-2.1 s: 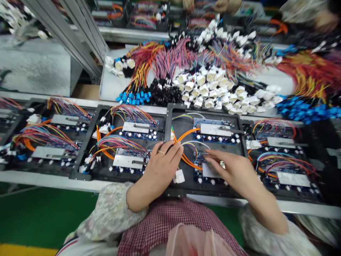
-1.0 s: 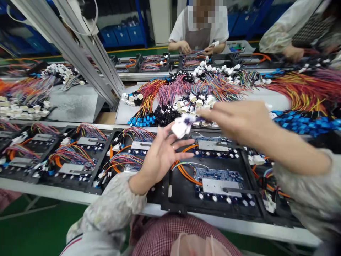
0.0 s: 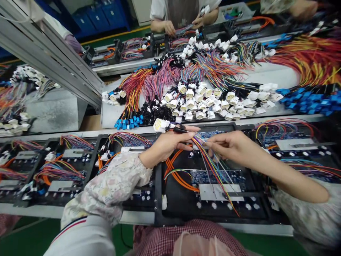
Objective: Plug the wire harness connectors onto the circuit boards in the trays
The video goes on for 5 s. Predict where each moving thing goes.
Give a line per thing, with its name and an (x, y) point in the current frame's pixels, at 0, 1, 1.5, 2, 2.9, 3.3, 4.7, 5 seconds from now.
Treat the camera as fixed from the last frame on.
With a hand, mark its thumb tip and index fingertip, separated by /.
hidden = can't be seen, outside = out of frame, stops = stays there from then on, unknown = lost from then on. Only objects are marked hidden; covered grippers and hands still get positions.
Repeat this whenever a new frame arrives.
multicolored wire harness with white connector: (189, 134) (183, 132) (183, 131) (180, 128) (178, 130) stops
left hand: (195, 135)/(200, 131) (185, 130)/(187, 128) (186, 129)/(187, 128) (182, 127)/(184, 124) (180, 128)/(183, 125) (178, 128)/(182, 125) stops
right hand: (205, 144)/(207, 154) (221, 131)/(219, 130) (220, 132)/(217, 134) (217, 129)/(217, 129) (209, 128)/(209, 128) (205, 136)/(206, 136) (207, 132)/(206, 132) (207, 133)/(207, 133)

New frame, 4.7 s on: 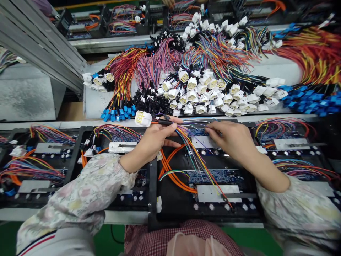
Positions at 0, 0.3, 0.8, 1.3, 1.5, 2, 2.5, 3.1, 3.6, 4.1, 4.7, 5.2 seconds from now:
right hand: (208, 130)/(205, 129) (208, 130)/(206, 130) (193, 132)/(191, 135) (190, 132)/(191, 136) (190, 132)/(193, 138) (189, 132)/(192, 138) (201, 132)/(197, 131) (195, 133)/(194, 133) (229, 125)/(227, 125) (222, 126)/(220, 126) (221, 145)/(222, 140) (241, 132)/(238, 132)

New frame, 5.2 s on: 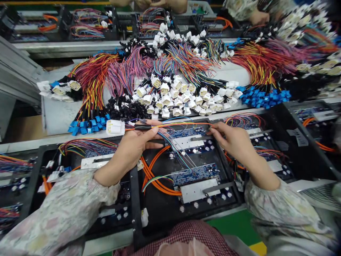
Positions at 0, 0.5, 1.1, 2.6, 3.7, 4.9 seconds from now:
right hand: (212, 130)/(211, 130) (205, 138)/(204, 134) (187, 130)/(184, 132) (195, 128)/(195, 130) (193, 130)/(192, 129) (194, 132)/(192, 133)

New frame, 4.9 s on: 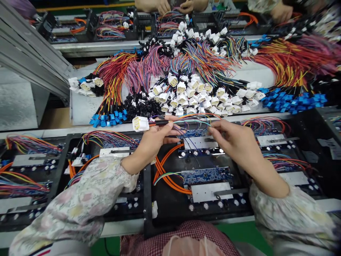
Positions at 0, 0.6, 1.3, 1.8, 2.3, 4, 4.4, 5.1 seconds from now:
multicolored wire harness with white connector: (173, 123) (173, 123) (173, 122) (173, 123) (172, 122) (187, 121) stops
pink wire harness with black connectors: hidden hidden hidden hidden hidden hidden (147, 92) (183, 139)
left hand: (172, 123)/(177, 121) (174, 123)/(177, 122) (174, 122)/(177, 122) (174, 123)/(176, 122) (171, 123)/(176, 121) (167, 154)/(159, 147) (169, 152)/(167, 119) (194, 143)/(191, 140)
right hand: (209, 131)/(206, 133) (200, 130)/(197, 131) (214, 132)/(211, 131) (206, 137)/(206, 132) (190, 133)/(188, 133) (140, 94)/(137, 96) (159, 87)/(168, 97) (205, 146)/(201, 153)

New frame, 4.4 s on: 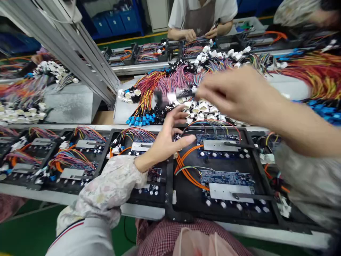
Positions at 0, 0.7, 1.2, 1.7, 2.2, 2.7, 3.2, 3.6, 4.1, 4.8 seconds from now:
pink wire harness with black connectors: (184, 95) (205, 134) (197, 130) (196, 131) (197, 132) (194, 128) (195, 126) (195, 128) (194, 128) (193, 130)
left hand: (196, 138)/(195, 116) (216, 136)/(213, 135) (202, 125)/(202, 127) (199, 128)/(198, 128) (198, 128)/(198, 129) (197, 124)/(196, 124) (198, 123)/(198, 123) (197, 123)/(197, 123) (199, 123)/(200, 123) (197, 123)/(200, 125)
right hand: (195, 91)/(198, 100) (225, 142)/(221, 149) (220, 132)/(215, 133) (215, 134)/(212, 134) (219, 139)/(217, 144) (218, 134)/(216, 136) (218, 137)/(218, 139) (226, 131)/(227, 133) (227, 134)/(224, 134) (225, 134)/(222, 135)

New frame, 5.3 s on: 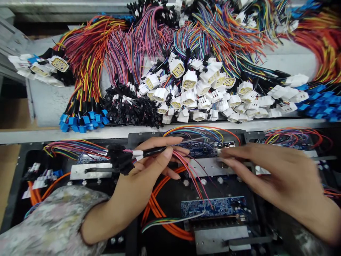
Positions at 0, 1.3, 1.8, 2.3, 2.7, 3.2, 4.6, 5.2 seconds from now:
pink wire harness with black connectors: (169, 151) (171, 145) (177, 154) (172, 143) (172, 142) (171, 148) (167, 145) (166, 145)
left hand: (175, 149)/(181, 146) (182, 151)/(186, 142) (184, 153)/(188, 151) (182, 150)/(184, 143) (181, 148)/(183, 140) (179, 148)/(182, 144) (173, 146)/(176, 144) (173, 149)/(176, 144)
right hand: (223, 166)/(216, 161) (226, 153)/(220, 151) (231, 175)/(229, 167) (235, 147)/(229, 144) (236, 156)/(231, 148) (217, 157)/(212, 158) (211, 165)/(205, 166) (202, 156)/(198, 151)

